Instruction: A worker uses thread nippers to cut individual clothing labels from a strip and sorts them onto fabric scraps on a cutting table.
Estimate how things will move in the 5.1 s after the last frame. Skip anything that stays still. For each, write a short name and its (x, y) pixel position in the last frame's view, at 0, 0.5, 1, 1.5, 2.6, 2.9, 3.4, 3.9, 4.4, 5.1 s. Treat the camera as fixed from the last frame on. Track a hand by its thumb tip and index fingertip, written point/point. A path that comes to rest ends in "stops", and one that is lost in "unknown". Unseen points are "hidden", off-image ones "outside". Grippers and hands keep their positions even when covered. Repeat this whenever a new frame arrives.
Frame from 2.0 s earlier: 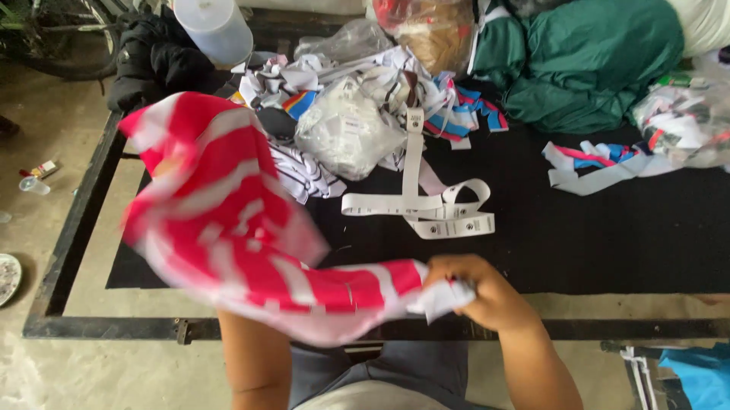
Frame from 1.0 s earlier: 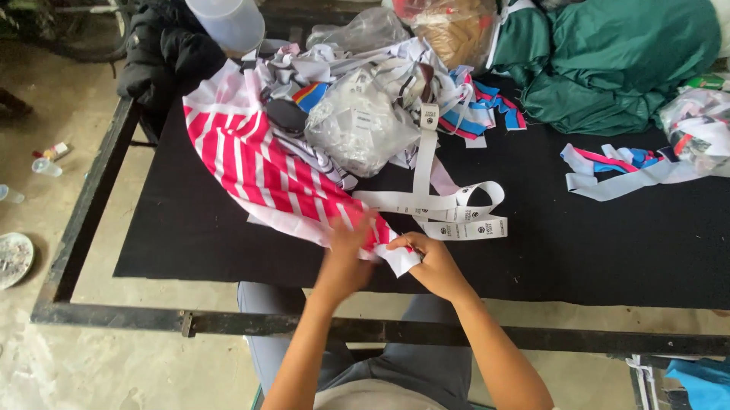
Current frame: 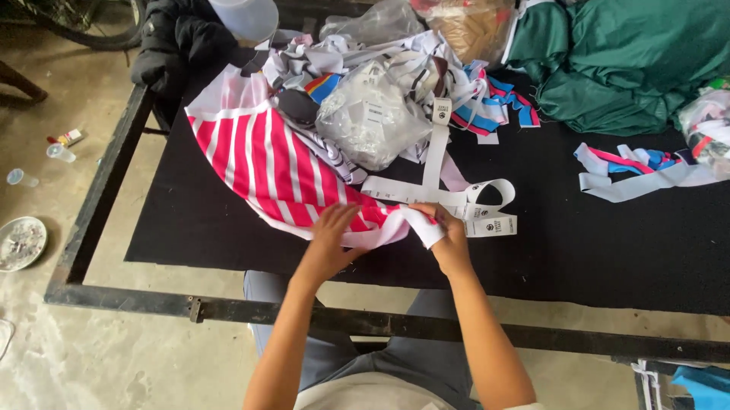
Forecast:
pink and white striped fabric piece: (279, 171) (278, 172) (283, 173) (287, 177) (320, 242) (336, 231) (371, 252) (351, 112) (289, 161) (289, 165)
thread nippers: (443, 239) (450, 236) (439, 235) (452, 231) hidden hidden (457, 243) (410, 234) (368, 227) (417, 225)
left hand: (366, 253)/(362, 209) (304, 222)/(301, 209) (375, 248)/(376, 243) (406, 252)/(389, 223) (283, 210)/(290, 212) (284, 168)/(283, 168) (318, 249)/(304, 239) (266, 96)/(249, 76) (306, 218)/(308, 235) (356, 202)/(357, 189)
right hand: (419, 217)/(411, 206) (436, 233)/(426, 220) (419, 225)/(416, 210) (441, 221)/(435, 202) (413, 225)/(413, 221) (448, 231)/(451, 217) (466, 263)/(460, 256) (504, 179)/(508, 154) (373, 233)/(359, 209) (393, 224)/(390, 225)

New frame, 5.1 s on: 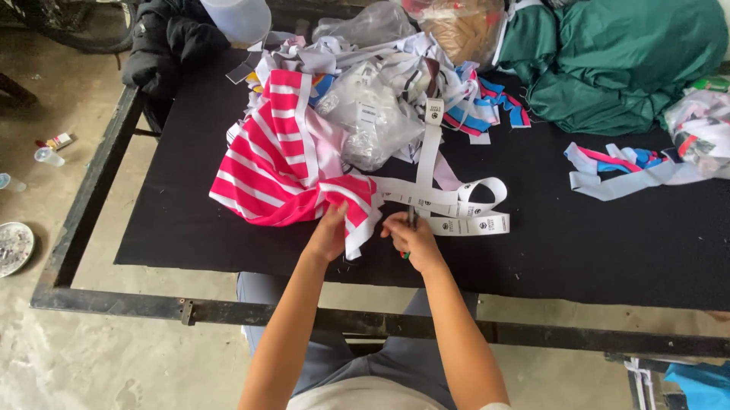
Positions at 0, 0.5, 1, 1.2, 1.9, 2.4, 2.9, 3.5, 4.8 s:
thread nippers: (411, 223) (406, 227) (405, 226) (423, 224) (423, 215) (408, 219) hidden hidden (383, 223)
left hand: (349, 201)/(351, 189) (370, 232)/(368, 214) (366, 242)/(369, 219) (371, 243)/(360, 246) (342, 196)/(356, 193) (357, 211)/(354, 206) (353, 210)/(347, 201) (359, 211)/(351, 202) (362, 214)/(353, 202)
right hand: (387, 223)/(384, 223) (381, 230)/(384, 220) (380, 232)/(382, 216) (400, 221)/(403, 210) (401, 211)/(406, 205) (398, 219)/(399, 206) (389, 228)/(381, 236) stops

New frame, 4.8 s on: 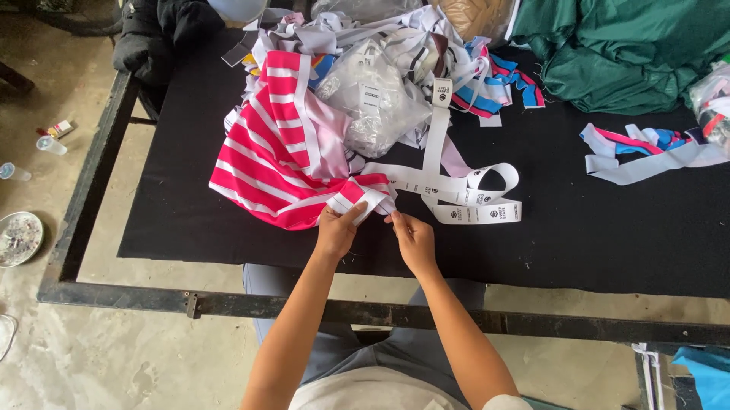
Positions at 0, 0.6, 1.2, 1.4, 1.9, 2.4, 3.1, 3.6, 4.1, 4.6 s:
left hand: (368, 205)/(358, 192) (377, 212)/(366, 199) (377, 212)/(365, 197) (376, 212)/(364, 198) (376, 212)/(365, 197) (376, 211)/(365, 199) (373, 209)/(361, 197) (375, 212)/(364, 201) (378, 215)/(368, 203) (381, 215)/(371, 202)

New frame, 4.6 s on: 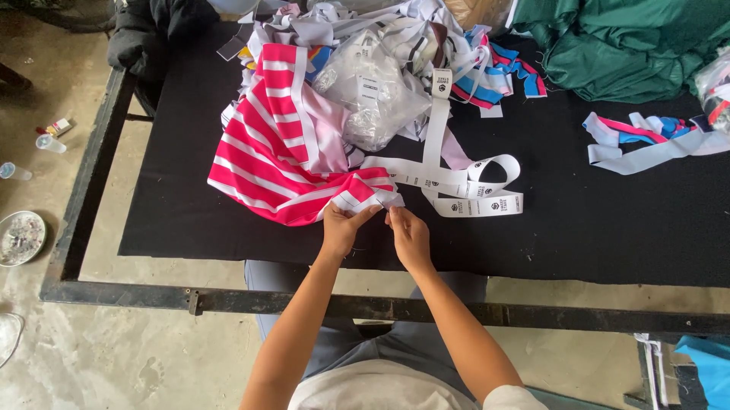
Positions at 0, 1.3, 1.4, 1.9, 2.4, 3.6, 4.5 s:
pink and white striped fabric piece: (282, 146) (305, 176) (306, 180) (404, 66) (510, 51) (502, 72) (502, 72)
left hand: (380, 208)/(370, 196) (389, 314)/(410, 293) (391, 313)/(412, 295) (404, 269)/(425, 249) stops
right hand: (394, 208)/(389, 227) (364, 229)/(376, 190) (368, 234)/(364, 217) (427, 110)/(423, 112) outside (448, 181)/(454, 170) (457, 190)/(458, 190)

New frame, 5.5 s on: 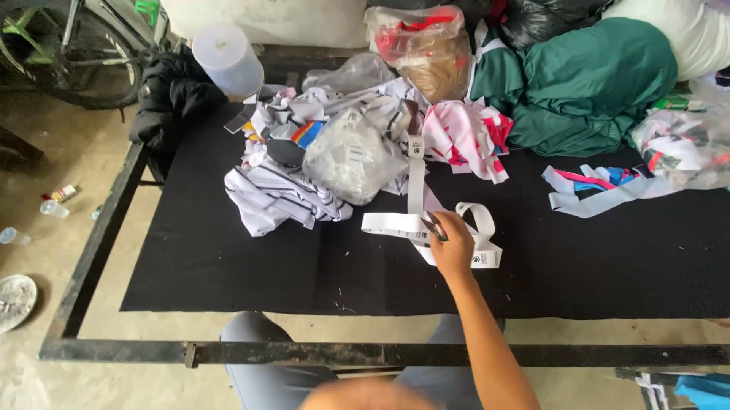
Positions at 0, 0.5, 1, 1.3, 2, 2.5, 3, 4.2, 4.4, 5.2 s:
white printed label strip: (424, 225) (416, 235) (415, 224) (418, 229) (413, 228) (412, 232) (420, 225) (419, 230) (422, 229) (420, 241)
thread nippers: (436, 229) (376, 356) (421, 244) (399, 257) (401, 253) (397, 255) (423, 250) (467, 245) (478, 246) (487, 254)
left hand: (389, 314)/(418, 320) (361, 221)/(355, 223) (359, 241)/(361, 233) (373, 249)/(374, 263) (381, 252)/(382, 258) (377, 250)/(381, 260) (382, 253)/(387, 264) (348, 239)/(353, 234) (349, 241)/(353, 235) (359, 250)/(357, 248)
right hand: (434, 225)/(431, 214) (378, 372)/(350, 358) (404, 248)/(393, 231) (386, 272)/(376, 257) (390, 259)/(378, 249) (389, 260)/(375, 252) (413, 245)/(403, 250) (445, 241)/(448, 223) (454, 243)/(459, 230) (465, 240)/(472, 245)

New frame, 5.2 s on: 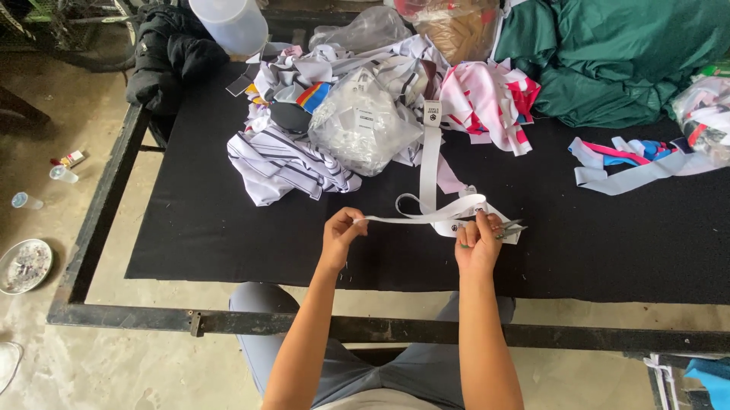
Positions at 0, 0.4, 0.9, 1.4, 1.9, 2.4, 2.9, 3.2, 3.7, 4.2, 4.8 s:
thread nippers: (503, 230) (492, 225) (466, 224) (389, 235) (403, 226) stops
left hand: (366, 222)/(364, 220) (380, 226)/(371, 199) (387, 232)/(386, 230) (315, 205)/(299, 191) (373, 224)/(362, 198) (384, 233)/(382, 210) (386, 239)/(388, 217) stops
right hand: (479, 214)/(487, 220) (462, 213)/(469, 216) (443, 215)/(463, 206) (400, 236)/(387, 233) (407, 226)/(407, 222) (403, 228)/(406, 229) stops

